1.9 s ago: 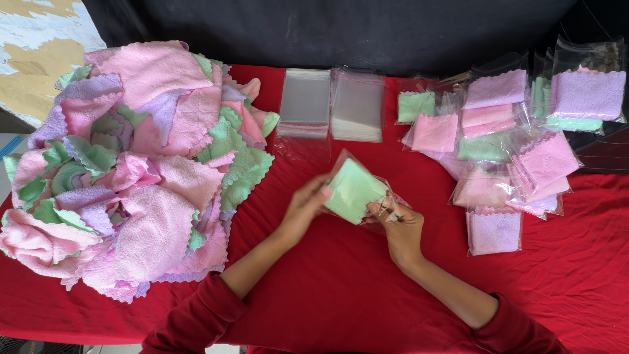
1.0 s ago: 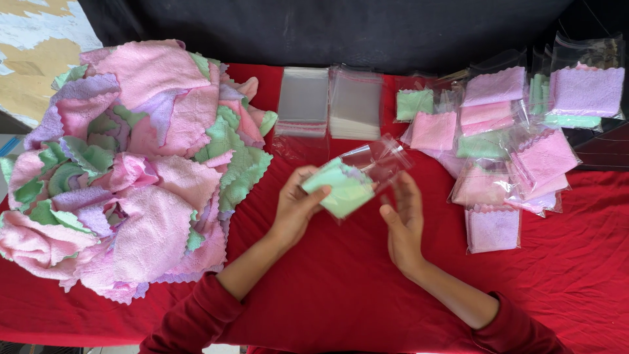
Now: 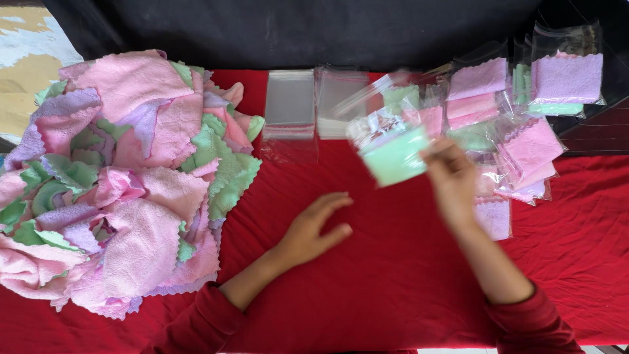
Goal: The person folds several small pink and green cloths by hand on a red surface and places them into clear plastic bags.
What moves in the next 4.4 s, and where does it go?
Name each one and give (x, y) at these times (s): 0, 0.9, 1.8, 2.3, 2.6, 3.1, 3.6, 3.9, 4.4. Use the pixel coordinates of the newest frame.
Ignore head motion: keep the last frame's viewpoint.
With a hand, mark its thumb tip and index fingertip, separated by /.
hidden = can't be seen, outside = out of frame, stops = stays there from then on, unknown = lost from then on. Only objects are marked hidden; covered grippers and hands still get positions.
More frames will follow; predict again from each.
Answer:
green cloth in clear plastic bag: (393, 152) (423, 172) (429, 171) stops
pink and lilac cloth: (57, 122) (57, 122) (52, 120) (123, 97) (255, 147) (349, 245) (365, 281) (345, 242) (336, 230)
left hand: (348, 229)/(351, 199) (356, 258)/(357, 218) (51, 149)/(14, 135) (146, 114)/(135, 108) (260, 136)/(252, 129) (325, 220)/(334, 206) (278, 287)/(253, 279) (277, 213)/(264, 222) (324, 231)/(318, 193)
right hand: (424, 150)/(428, 147) (430, 158)/(429, 142) (343, 228)/(336, 206) (344, 227)/(337, 209) (347, 227)/(342, 199) (384, 232)/(381, 224) (482, 251)/(478, 238) (408, 206)/(403, 207) (356, 214)/(358, 189)

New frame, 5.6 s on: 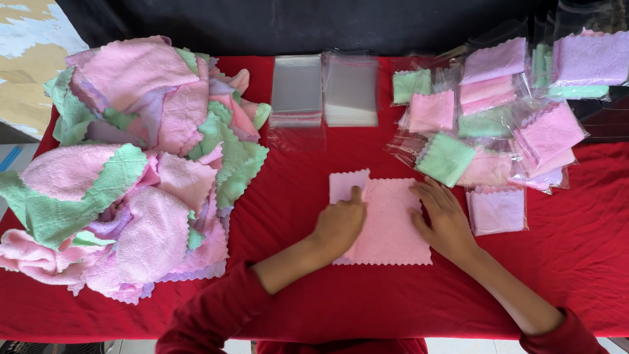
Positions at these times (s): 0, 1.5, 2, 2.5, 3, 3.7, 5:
pink and lilac cloth: (379, 220) (354, 221) (356, 222) (356, 204) (358, 219) (351, 227) (351, 227)
clear plastic bag: hidden hidden hidden hidden hidden (346, 90) (354, 195)
left hand: (367, 210)/(357, 194) (343, 193)/(335, 183) (363, 230)/(363, 191) (349, 205)/(351, 195) (373, 241)/(374, 209) (321, 181)/(337, 172) (335, 197)/(345, 180)
right hand: (410, 210)/(409, 188) (379, 272)/(360, 240) (383, 257)/(363, 247) (374, 186)/(366, 194) (370, 206)/(368, 199) (361, 113)/(360, 111) (352, 207)/(352, 197)

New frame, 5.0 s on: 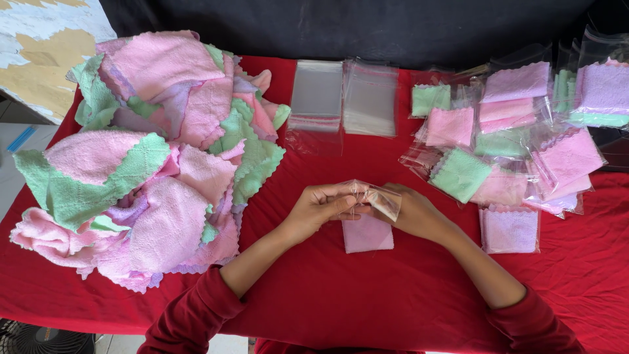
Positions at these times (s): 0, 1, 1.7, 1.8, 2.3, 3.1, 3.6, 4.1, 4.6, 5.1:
pink and lilac cloth: (368, 233) (368, 233) (368, 233) (368, 233) (368, 233) (423, 166) (400, 202) (399, 205) (395, 213) (386, 227)
clear plastic bag: (370, 201) (367, 211) (368, 215) (366, 178) (358, 204) (370, 217) (368, 234) (370, 239) (368, 253) (358, 260)
left hand: (355, 200)/(366, 184) (362, 210)/(368, 180) (361, 211)/(359, 202) (353, 201)/(348, 194) (348, 201)/(360, 203) (362, 218)/(374, 207) (366, 229)/(379, 220) (363, 226)/(376, 222) (368, 228)/(381, 221) (374, 232)/(386, 220)
right hand: (368, 212)/(368, 202) (384, 202)/(388, 196) (405, 191)/(382, 176) (422, 199)/(379, 179) (398, 180)/(385, 192) (437, 173)/(441, 155) (407, 208)/(407, 186) (404, 207)/(407, 193) (394, 217)/(395, 198) (372, 233)/(377, 209)

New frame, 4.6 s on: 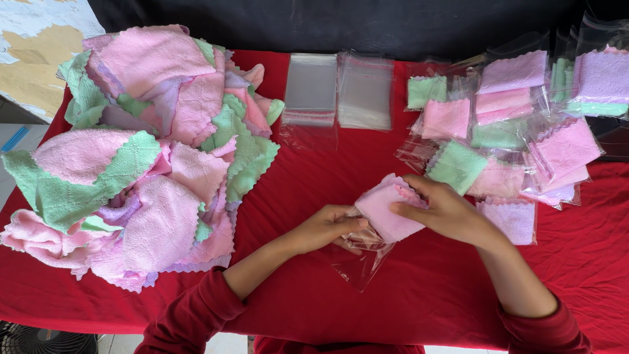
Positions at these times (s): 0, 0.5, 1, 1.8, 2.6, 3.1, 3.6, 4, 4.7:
pink and lilac cloth: (391, 207) (382, 222) (376, 216) (374, 227) (357, 179) (351, 184) (342, 203) (354, 180) (372, 195)
clear plastic bag: (366, 248) (356, 255) (353, 245) (357, 250) (335, 162) (354, 186) (356, 205) (368, 167) (382, 178)
left hand: (365, 223)/(378, 216) (371, 227)/(383, 214) (358, 218)/(370, 206) (366, 237)/(376, 204) (349, 194)/(346, 172) (353, 198)/(351, 180) (337, 186)/(335, 162) (325, 174)/(325, 173) (349, 201)/(344, 183)
right hand: (391, 211)/(392, 192) (370, 227)/(374, 203) (380, 216)/(381, 211) (382, 226)/(377, 217) (371, 194)/(370, 189) (366, 202)/(370, 200) (354, 214)/(359, 191) (398, 171)/(400, 155) (402, 165)/(387, 167)

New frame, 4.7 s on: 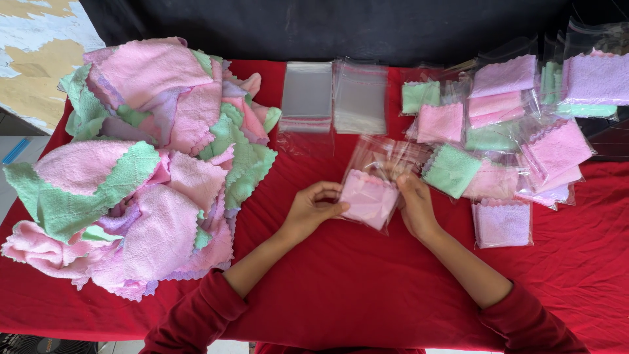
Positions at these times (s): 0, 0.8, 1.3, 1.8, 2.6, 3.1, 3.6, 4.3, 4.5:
pink and lilac cloth: (369, 199) (355, 195) (464, 129) (469, 141) stops
clear plastic bag: (378, 181) (345, 182) (460, 124) (466, 134) stops
green and pink cloth: (82, 182) (82, 182) (82, 182) (82, 182) (94, 178) (345, 213) (346, 203) (347, 222) (347, 221)
left hand: (346, 205)/(341, 187) (335, 184)/(333, 173) (349, 212)/(357, 201) (355, 231)/(362, 217) (129, 136)/(135, 128) (315, 163)/(310, 156) (297, 179)/(280, 177) (292, 219)/(274, 199) (315, 266)/(309, 249)
right hand: (398, 168)/(384, 171) (355, 219)/(343, 209) (476, 142)/(463, 131) (416, 186)/(410, 178) (368, 232)/(359, 206) (372, 235)/(365, 215) (403, 190)/(402, 216) (410, 209)/(420, 228) (409, 240)/(426, 238)

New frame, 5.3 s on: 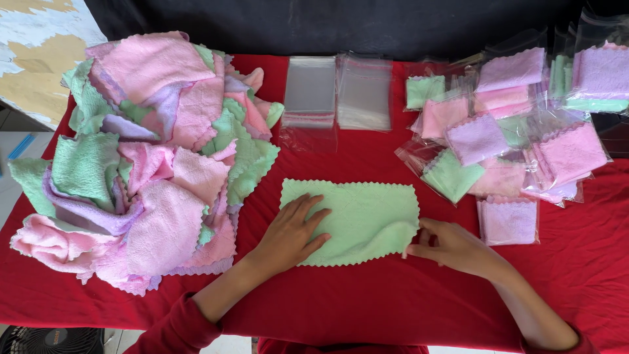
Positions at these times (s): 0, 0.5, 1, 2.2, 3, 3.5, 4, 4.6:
green and pink cloth: (350, 222) (353, 224) (352, 224) (378, 222) (357, 224) (355, 224) (353, 225) (355, 209)
left hand: (328, 234)/(328, 213) (331, 240)/(329, 204) (361, 239)/(348, 198) (384, 225)/(378, 220) (348, 192)/(339, 185) (349, 183)/(341, 181) (372, 227)/(378, 186) (333, 196)/(350, 210)
right hand: (405, 252)/(415, 248) (433, 260)/(442, 277) (362, 230)/(361, 200) (414, 226)/(420, 243) (347, 233)/(354, 228) (370, 278)/(355, 243) (370, 277)/(352, 253) (375, 193)/(364, 196)

